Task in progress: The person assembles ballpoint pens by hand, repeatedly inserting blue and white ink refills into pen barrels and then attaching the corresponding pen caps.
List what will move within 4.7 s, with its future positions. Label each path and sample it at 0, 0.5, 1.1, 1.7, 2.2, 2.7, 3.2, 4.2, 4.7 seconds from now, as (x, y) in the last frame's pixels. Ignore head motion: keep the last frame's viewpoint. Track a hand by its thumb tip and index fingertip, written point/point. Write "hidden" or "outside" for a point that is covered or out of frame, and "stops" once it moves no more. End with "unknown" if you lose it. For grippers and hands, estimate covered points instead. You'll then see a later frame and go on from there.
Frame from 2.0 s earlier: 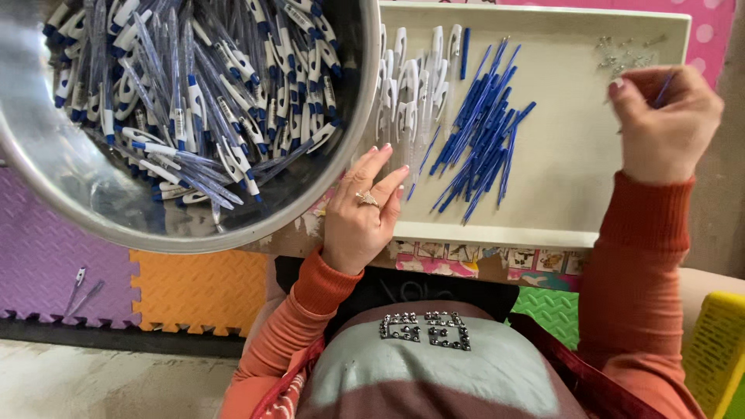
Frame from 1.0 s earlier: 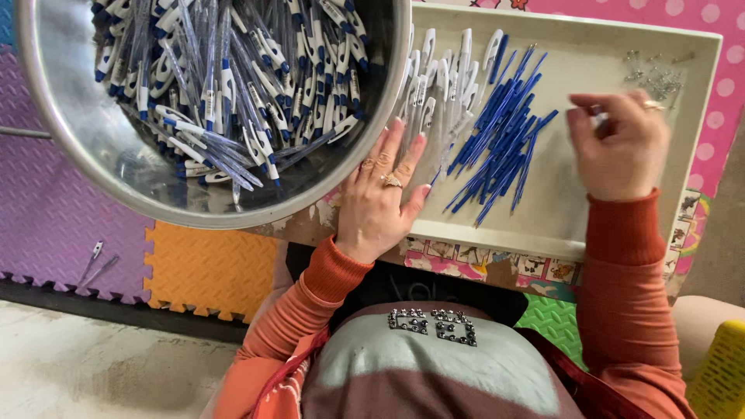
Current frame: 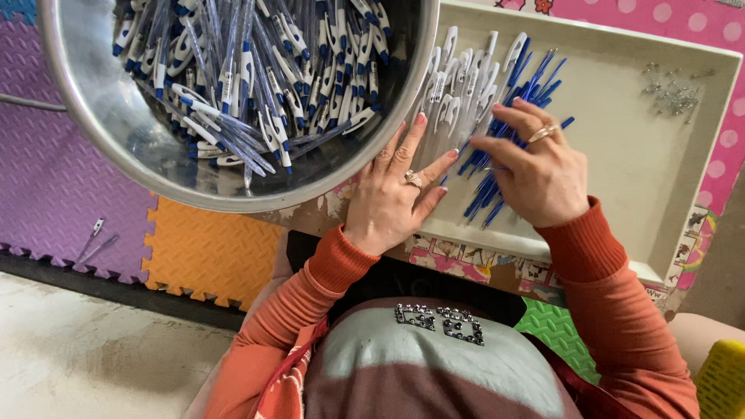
clear pen barrel with white clip: hidden hidden hidden hidden (493, 129) (496, 120) (503, 128) (518, 138) (521, 138)
blue pen plunger: hidden hidden hidden hidden hidden (524, 84) (533, 96) (561, 122) (572, 116)
left hand: (446, 187)/(458, 154) (433, 248)/(447, 231) (335, 179)/(335, 145) (369, 41)/(369, 50) (485, 143)/(508, 105) (487, 126)/(500, 93) (491, 135)/(506, 103) (505, 145)/(528, 125) (502, 147)/(524, 129)
right hand: (500, 153)/(476, 140) (504, 154)/(484, 143) (439, 257)/(436, 221) (453, 228)/(456, 202) (559, 110)/(520, 130) (515, 132)/(515, 117) (513, 136)/(513, 127) (596, 108)/(559, 110) (587, 112)/(565, 112)

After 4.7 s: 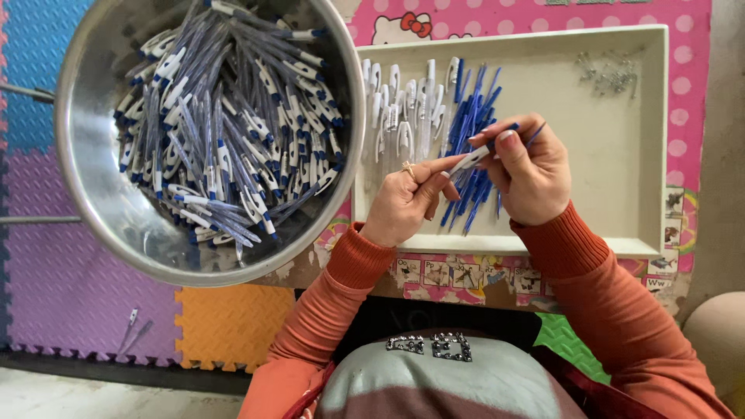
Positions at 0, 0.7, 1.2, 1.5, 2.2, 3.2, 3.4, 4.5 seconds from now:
thin blue pointed tool: (536, 134) (526, 137) (586, 111) (506, 137) (506, 148) (542, 126) (526, 131) hidden
clear pen barrel with white clip: (462, 165) (462, 167) (438, 185) (440, 175) (427, 182) (393, 157) (400, 152) (400, 152)
blue ink refill: hidden hidden hidden (473, 156) (469, 165) (480, 158) (469, 170) (458, 177)
blue pen plunger: (503, 136) (504, 132) (538, 117) (525, 125) (525, 125) hidden hidden hidden
left hand: (444, 177)/(460, 158) (454, 182)/(467, 159) (435, 199)/(446, 178) (440, 184)/(452, 162) (434, 193)/(440, 169) (387, 205)/(399, 189) (416, 211)/(404, 188) (439, 191)/(435, 186)
right hand: (508, 133)/(492, 135) (495, 137)/(483, 143) (547, 106)/(539, 116) (487, 144)/(472, 149) (469, 161)/(460, 158) (505, 139)/(497, 134) (493, 148)/(484, 138) (453, 186)/(450, 180)

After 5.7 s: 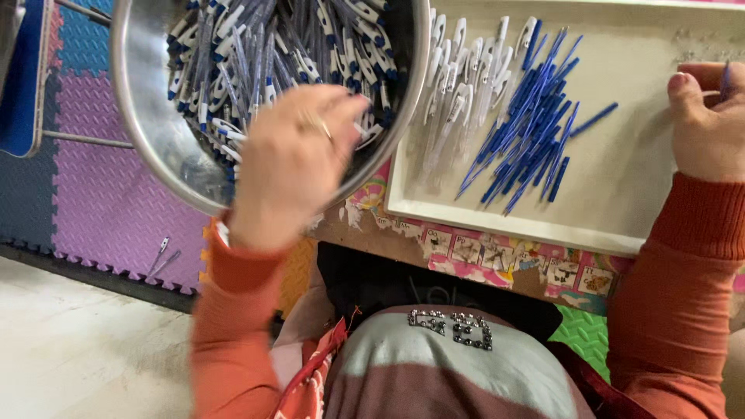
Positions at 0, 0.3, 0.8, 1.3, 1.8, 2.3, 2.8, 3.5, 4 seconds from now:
thin blue pointed tool: (726, 79) (695, 85) (676, 87) (630, 99) (580, 112) (580, 110) (578, 112) (617, 111) (598, 126)
clear pen barrel with white clip: hidden hidden (330, 90) (444, 172) (485, 135) (497, 143) (493, 141) (528, 157) (521, 162)
left hand: (367, 124)/(364, 104) (309, 28)/(341, 6) (321, 84)/(324, 62) (435, 178)/(456, 165) (471, 158)/(479, 131) (475, 166)/(489, 135) (479, 169)/(486, 134) (493, 179)/(520, 152) (481, 183)/(506, 163)
right hand: (681, 76)/(683, 73) (654, 84)/(655, 78) (637, 87)/(637, 82) (573, 105)/(552, 101) (506, 145)/(505, 134) (509, 150)/(505, 141) (507, 148)/(503, 141) (593, 106)/(558, 115) (571, 114)/(537, 122)

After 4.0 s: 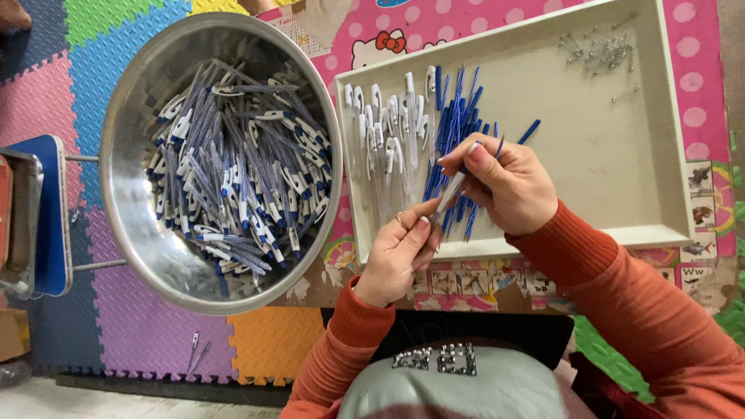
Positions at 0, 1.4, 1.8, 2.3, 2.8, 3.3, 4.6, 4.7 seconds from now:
thin blue pointed tool: (499, 148) (518, 133) (529, 124) (509, 143) (506, 152) (490, 144) hidden hidden
clear pen barrel with white clip: (448, 196) (426, 184) (378, 186) (380, 168) stops
blue ink refill: hidden (459, 151) (464, 146) (454, 160) (422, 207) (437, 182) hidden hidden
left hand: (423, 222)/(440, 198) (410, 219)/(418, 214) (373, 241)/(376, 233) (420, 214)/(406, 191) (403, 215)/(403, 209) (418, 215)/(418, 208) (265, 211)/(262, 209) (288, 214)/(270, 224)
right hand: (471, 145)/(449, 158) (476, 132)/(466, 130) (486, 119)/(480, 121) (468, 137)/(463, 137) (475, 138)/(467, 117) (478, 151)/(479, 141) (571, 88)/(571, 83) unknown

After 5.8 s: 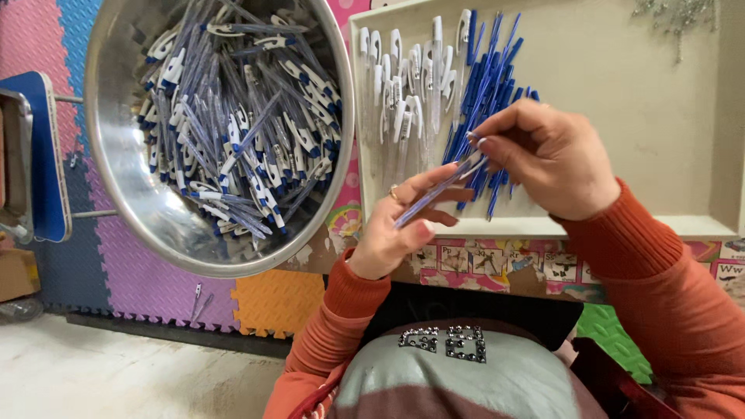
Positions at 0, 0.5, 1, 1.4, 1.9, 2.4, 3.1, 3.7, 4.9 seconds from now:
thin blue pointed tool: hidden hidden hidden hidden hidden (529, 123) (625, 89) (562, 100) (605, 82)
clear pen barrel with white clip: (448, 184) (441, 156) (449, 160) (450, 162) (449, 153) (466, 166) (476, 178) (470, 135) (419, 122)
blue ink refill: hidden hidden hidden hidden hidden hidden hidden (514, 119) (515, 103)
blue pen plunger: hidden (469, 120) (479, 121) (476, 124) (456, 109) (491, 109) (548, 108) hidden hidden
left hand: (434, 223)/(451, 172) (419, 189)/(422, 165) (423, 192)/(429, 169) (424, 196)/(431, 172) (443, 198)/(440, 170) (441, 200)/(447, 176) (440, 211)/(463, 196) (437, 152)/(461, 134) (400, 186)/(405, 166)
right hand: (482, 146)/(477, 140) (487, 148)/(483, 149) (469, 161)/(470, 162) (467, 167)/(469, 165) (464, 157)/(461, 155) (495, 125)/(472, 121) (605, 70)/(550, 90) (528, 95)/(494, 107) (543, 82)/(537, 76)

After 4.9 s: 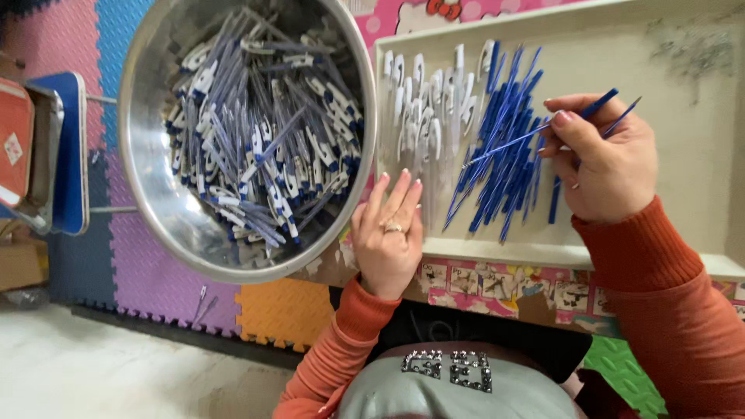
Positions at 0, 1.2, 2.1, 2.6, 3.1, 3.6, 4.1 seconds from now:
thin blue pointed tool: (618, 120) hidden hidden (505, 195) (556, 148) hidden hidden
clear pen with white clip and blue top: hidden hidden hidden hidden (261, 168) (457, 183) (462, 193)
left hand: (412, 207)/(418, 187) (456, 200)/(447, 181) (441, 177)/(415, 128) (319, 198)/(331, 179) (264, 160)/(260, 146) (456, 218)/(461, 201) (455, 223)/(464, 197)
right hand: (558, 115)/(552, 110) (547, 153)/(538, 154) (464, 247)/(480, 237) (489, 203)/(500, 195) (541, 150)/(538, 131) (519, 161)/(490, 153) (483, 192)/(474, 190)

